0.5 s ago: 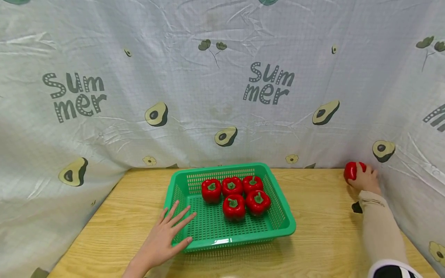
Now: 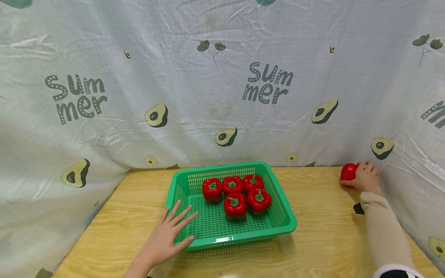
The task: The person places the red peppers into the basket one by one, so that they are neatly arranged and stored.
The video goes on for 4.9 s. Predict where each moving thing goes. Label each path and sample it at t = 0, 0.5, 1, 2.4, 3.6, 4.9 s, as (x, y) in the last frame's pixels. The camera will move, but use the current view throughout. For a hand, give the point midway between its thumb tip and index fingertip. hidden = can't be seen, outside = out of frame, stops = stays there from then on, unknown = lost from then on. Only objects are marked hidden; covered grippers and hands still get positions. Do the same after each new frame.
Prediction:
red bell pepper: (350, 174) (348, 178) (343, 179) (305, 177) (247, 184) (213, 201)
right hand: (349, 174) (344, 176) (339, 174) (299, 172) (239, 182) (203, 202)

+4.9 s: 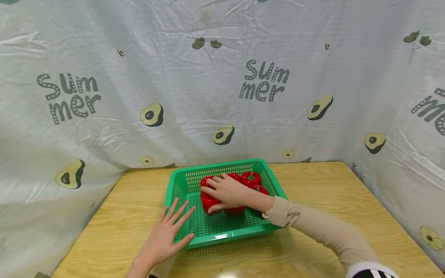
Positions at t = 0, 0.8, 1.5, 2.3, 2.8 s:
right hand: (202, 201) (199, 209) (201, 209) (205, 207) (222, 198)

